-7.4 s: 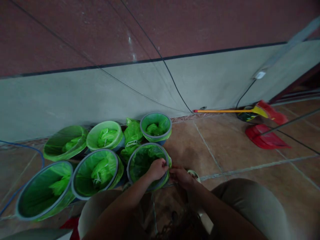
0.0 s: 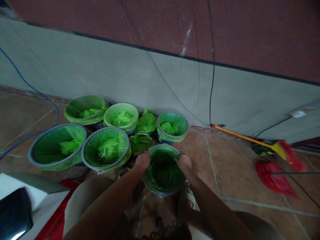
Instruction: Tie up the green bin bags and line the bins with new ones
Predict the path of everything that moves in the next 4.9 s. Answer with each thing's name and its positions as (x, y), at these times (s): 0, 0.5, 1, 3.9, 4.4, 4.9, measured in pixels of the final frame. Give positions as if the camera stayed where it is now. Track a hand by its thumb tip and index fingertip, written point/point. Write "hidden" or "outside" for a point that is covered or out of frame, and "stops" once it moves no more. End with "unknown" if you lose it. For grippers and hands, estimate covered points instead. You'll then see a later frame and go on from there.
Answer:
grey-rimmed bin with green liner: (164, 171) (166, 170) (168, 169) (167, 127) stops
blue plastic bin: (172, 130) (172, 130) (172, 130) (212, 167) (202, 160) (169, 166)
grey bin rim ring: (173, 125) (173, 125) (173, 125) (215, 165) (206, 158) (169, 164)
green drawstring bin bag: (171, 127) (171, 127) (171, 127) (213, 164) (204, 158) (167, 164)
right hand: (177, 159)/(180, 155) (184, 167)/(184, 166) (188, 154)/(192, 154) (181, 149)/(184, 147) (192, 168)/(189, 165) unknown

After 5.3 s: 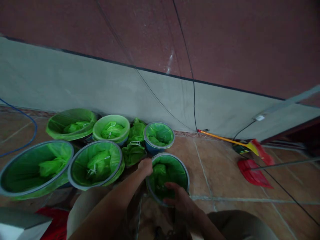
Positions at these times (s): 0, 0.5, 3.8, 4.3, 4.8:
grey bin rim ring: (168, 179) (172, 173) (162, 132) stops
green drawstring bin bag: (166, 177) (166, 175) (170, 169) (171, 173) (172, 173)
left hand: (150, 168)/(150, 164) (159, 158)/(158, 156) (153, 155)/(153, 155) (144, 156)/(146, 156) (150, 155)/(152, 157)
right hand: (166, 200)/(165, 185) (167, 198)/(161, 194) (188, 166)/(186, 166) (191, 170)/(191, 170) unknown

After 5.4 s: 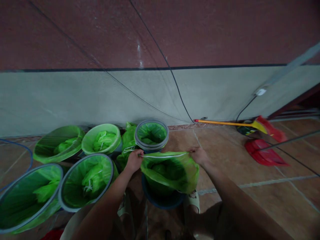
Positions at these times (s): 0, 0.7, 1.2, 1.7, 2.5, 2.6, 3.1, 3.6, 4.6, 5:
green drawstring bin bag: (169, 171) (170, 171) (170, 170) (168, 171) (167, 171) (167, 171) (166, 174) (166, 175) (161, 168) (162, 168)
left hand: (140, 158)/(144, 158) (150, 155)/(147, 160) (146, 155)/(147, 154) (144, 155)/(147, 153) (145, 155)/(146, 157) (145, 156)/(146, 158) (158, 153)/(159, 156) (164, 159)/(163, 164) (148, 149)/(148, 150) (154, 152)/(154, 150)

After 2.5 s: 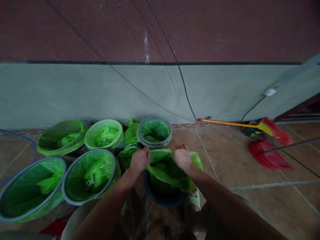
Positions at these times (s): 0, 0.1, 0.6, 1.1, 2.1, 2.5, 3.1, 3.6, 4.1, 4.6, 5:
green drawstring bin bag: (170, 169) (170, 169) (169, 172) (169, 174) (164, 166) (165, 166) (168, 176) (163, 179) (166, 179) (167, 181) (165, 179)
left hand: (148, 152)/(149, 154) (148, 153)/(149, 155) (161, 151)/(163, 154) (167, 157)/(166, 162) (152, 147)/(151, 148) (157, 150)/(158, 148) (158, 140)/(159, 140) (164, 152)/(169, 143) (170, 158)/(169, 165) (176, 166)/(177, 173) (168, 156)/(168, 162)
right hand: (174, 152)/(172, 152) (174, 151)/(172, 151) (169, 156)/(169, 157) (169, 157)/(167, 156) (187, 178)/(183, 180) (183, 172)/(173, 169) (202, 132)/(184, 137) (168, 156)/(165, 161) (176, 148)/(174, 143) (175, 146)/(174, 145) (170, 159)/(173, 165)

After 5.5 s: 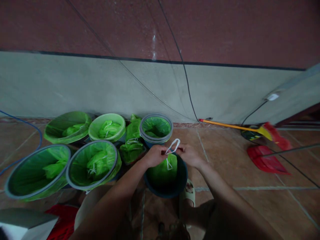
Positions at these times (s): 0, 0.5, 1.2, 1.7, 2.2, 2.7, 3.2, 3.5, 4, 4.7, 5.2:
left hand: (168, 156)/(172, 156) (167, 153)/(171, 152) (168, 151)/(171, 152) (167, 151)/(169, 153) (163, 151)/(163, 154) (165, 144)/(161, 152) (174, 158)/(173, 157) (174, 153)/(171, 157) (170, 148)/(169, 149) (167, 151)/(168, 149) (167, 150)/(168, 150)
right hand: (172, 152)/(171, 156) (170, 153)/(169, 151) (173, 150)/(171, 151) (174, 147)/(173, 149) (181, 143)/(182, 149) (176, 145)/(181, 154) (171, 149)/(172, 156) (176, 139)/(168, 145) (168, 152)/(171, 156) (170, 153)/(172, 157) (166, 153)/(167, 155)

